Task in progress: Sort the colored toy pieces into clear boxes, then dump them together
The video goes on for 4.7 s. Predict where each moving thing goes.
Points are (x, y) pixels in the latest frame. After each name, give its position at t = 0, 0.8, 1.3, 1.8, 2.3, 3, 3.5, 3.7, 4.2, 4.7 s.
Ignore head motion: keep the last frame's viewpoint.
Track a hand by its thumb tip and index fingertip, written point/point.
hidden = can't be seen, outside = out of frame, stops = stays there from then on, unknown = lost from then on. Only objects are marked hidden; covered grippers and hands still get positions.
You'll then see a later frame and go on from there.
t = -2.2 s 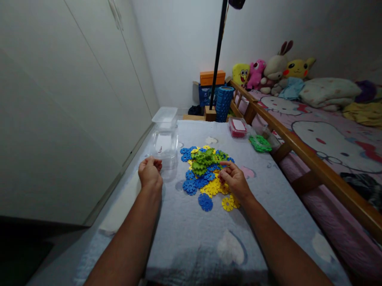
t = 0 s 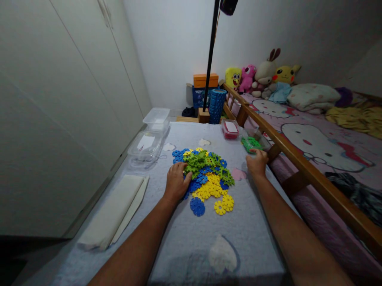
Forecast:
clear plastic box base: (253, 145) (251, 152) (246, 171) (243, 172) (241, 176) (219, 185) (212, 183) stops
plain clear lid: (255, 140) (254, 147) (247, 164) (245, 166) (242, 172) (220, 180) (212, 178) (211, 178) (210, 177) (210, 175)
bunch of green toy pieces: (251, 145) (250, 153) (245, 171) (243, 172) (240, 176) (217, 182) (212, 184) (211, 184) (210, 184) (209, 182)
left hand: (190, 172)/(189, 167) (192, 174)/(192, 168) (195, 176)/(194, 167) (196, 176)/(194, 166) (242, 196)/(233, 176) (208, 179)/(205, 168) (201, 175)/(199, 167) (201, 174)/(200, 167) (199, 174)/(198, 165) (199, 173)/(195, 164)
right hand: (248, 156)/(248, 151) (252, 160)/(250, 158) (249, 163)/(249, 161) (252, 158)/(251, 155) (248, 160)/(249, 157) (228, 165)/(233, 166) (223, 167)/(228, 167) (224, 167)/(228, 166) (224, 168)/(227, 163) (221, 179)/(223, 155)

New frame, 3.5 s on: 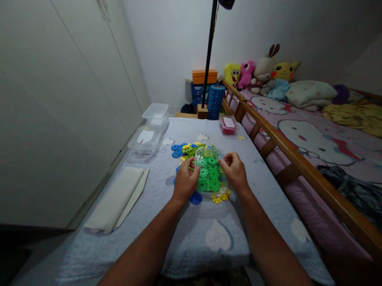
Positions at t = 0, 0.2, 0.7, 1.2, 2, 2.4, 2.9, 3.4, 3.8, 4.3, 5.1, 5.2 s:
clear plastic box base: (208, 172) (208, 172) (207, 172) (206, 170) (206, 170) (205, 170) (204, 168) (203, 170) (199, 165) (190, 151) (192, 143) (196, 148)
plain clear lid: (208, 168) (208, 168) (207, 167) (206, 165) (206, 165) (206, 165) (220, 157) (221, 157) (226, 156) stops
bunch of green toy pieces: (208, 174) (208, 174) (207, 174) (206, 172) (205, 172) (205, 172) (204, 169) (204, 172) (199, 166) (194, 163) (201, 166) (201, 166)
left hand: (198, 166)/(197, 160) (199, 166)/(197, 160) (196, 166)/(196, 157) (196, 164)/(193, 156) (194, 163)/(191, 151) (188, 161)/(191, 152) (191, 162)/(194, 158) (197, 174)/(191, 176) (195, 167)/(187, 169) (187, 159)/(187, 158) (193, 157)/(187, 160) (194, 159)/(187, 161)
right hand: (220, 159)/(224, 159) (220, 159)/(224, 158) (220, 160)/(223, 156) (217, 169)/(219, 148) (216, 166)/(218, 154) (218, 164)/(220, 154) (231, 159)/(237, 151) (231, 156)/(234, 155) (235, 159)/(237, 153) (235, 159)/(237, 155) (233, 156)/(234, 154) (232, 157)/(233, 154)

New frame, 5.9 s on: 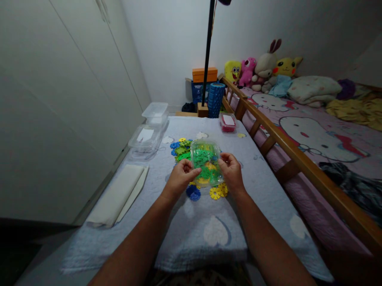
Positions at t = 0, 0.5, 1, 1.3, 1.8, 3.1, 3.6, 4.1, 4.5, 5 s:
clear plastic box base: (204, 164) (206, 162) (198, 157) (196, 157) (196, 157) hidden hidden (139, 131) stops
plain clear lid: (207, 162) (207, 159) (198, 154) (195, 154) (196, 154) hidden hidden (137, 126) stops
pile of blue, yellow and lime toy pieces: (203, 184) (203, 184) (203, 184) (203, 184) (203, 184) (203, 184) (203, 184) (203, 184) (203, 184) (200, 176)
left hand: (203, 169)/(192, 168) (200, 171)/(191, 168) (191, 168)/(182, 170) stops
right hand: (218, 159)/(219, 156) (217, 159)/(221, 152) (209, 163)/(210, 155) (205, 166)/(210, 151) (206, 167)/(209, 152) (207, 167)/(210, 155) (208, 167)/(209, 157) (212, 164)/(212, 157) (226, 158)/(224, 154) (228, 136)/(227, 131)

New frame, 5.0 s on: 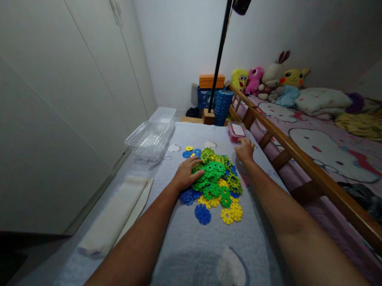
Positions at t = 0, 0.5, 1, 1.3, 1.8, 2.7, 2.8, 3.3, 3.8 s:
clear plastic box base: (236, 133) (238, 138) (236, 152) (217, 167) (213, 173) (212, 173) (212, 173) (211, 175) (209, 177)
clear lid with white label: (238, 130) (239, 132) (239, 146) (218, 162) (213, 169) stops
bunch of green toy pieces: (210, 176) (212, 179) (216, 205) stops
bunch of red toy pieces: (236, 136) (235, 140) (234, 155) (213, 167) (212, 175) (211, 177) (211, 177) (208, 176) (206, 178)
pile of blue, yellow and lime toy pieces: (211, 194) (212, 196) (213, 200) (212, 204) stops
left hand: (203, 171)/(203, 162) (203, 168)/(203, 163) (201, 165)/(201, 161) (207, 169)/(208, 172) (205, 181)/(197, 179) (203, 182)/(197, 175) (203, 182)/(197, 176) (202, 182)/(196, 175) (197, 175)/(195, 176)
right hand: (238, 147)/(237, 141) (237, 141)/(235, 141) (237, 155)/(233, 156) (217, 178)/(213, 179) (225, 157)/(226, 155) (223, 156)/(221, 148) (225, 156)/(222, 148) stops

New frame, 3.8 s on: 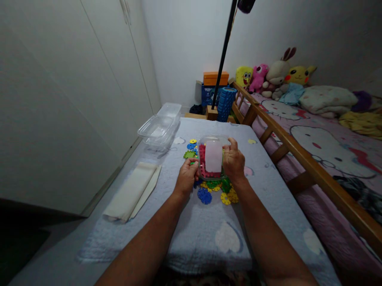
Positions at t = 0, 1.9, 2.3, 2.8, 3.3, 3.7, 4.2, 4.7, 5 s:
clear plastic box base: (211, 162) (202, 161) (198, 152) (200, 145) (214, 147) (201, 129) (211, 156) (219, 167) (219, 167)
clear lid with white label: (214, 156) (230, 156) (232, 164) (233, 166) (240, 161) (240, 157) (231, 158) (220, 164) (220, 164)
bunch of red toy pieces: (208, 164) (204, 163) (200, 155) (207, 156) (223, 158) (208, 156) stops
left hand: (200, 160)/(198, 163) (198, 164)/(188, 163) (194, 156)/(186, 151) (197, 155)/(197, 150) (214, 156)/(216, 158) (200, 149)/(201, 147) (207, 161)/(198, 158) (217, 172)/(205, 164) (214, 168)/(204, 164)
right hand: (226, 147)/(226, 139) (239, 157)/(239, 152) (242, 160)/(241, 157) (245, 164)/(243, 160) (252, 162)/(251, 158) (252, 160)/(252, 157) (242, 160)/(241, 157) (233, 163)/(231, 160) (232, 162)/(231, 159)

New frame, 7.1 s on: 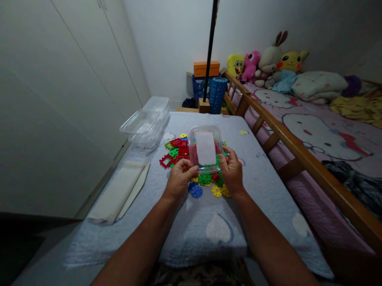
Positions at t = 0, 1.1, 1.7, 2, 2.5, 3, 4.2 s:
clear plastic box base: (206, 151) hidden (178, 121) (176, 118) stops
clear lid with white label: (206, 148) hidden (178, 116) (176, 113) stops
bunch of red toy pieces: (189, 151) (189, 151) (189, 151) (189, 151) (189, 151) (189, 151) (207, 163)
pile of blue, yellow and lime toy pieces: (205, 186) (205, 186) (205, 186) (205, 186) (205, 186) (205, 186) (203, 177)

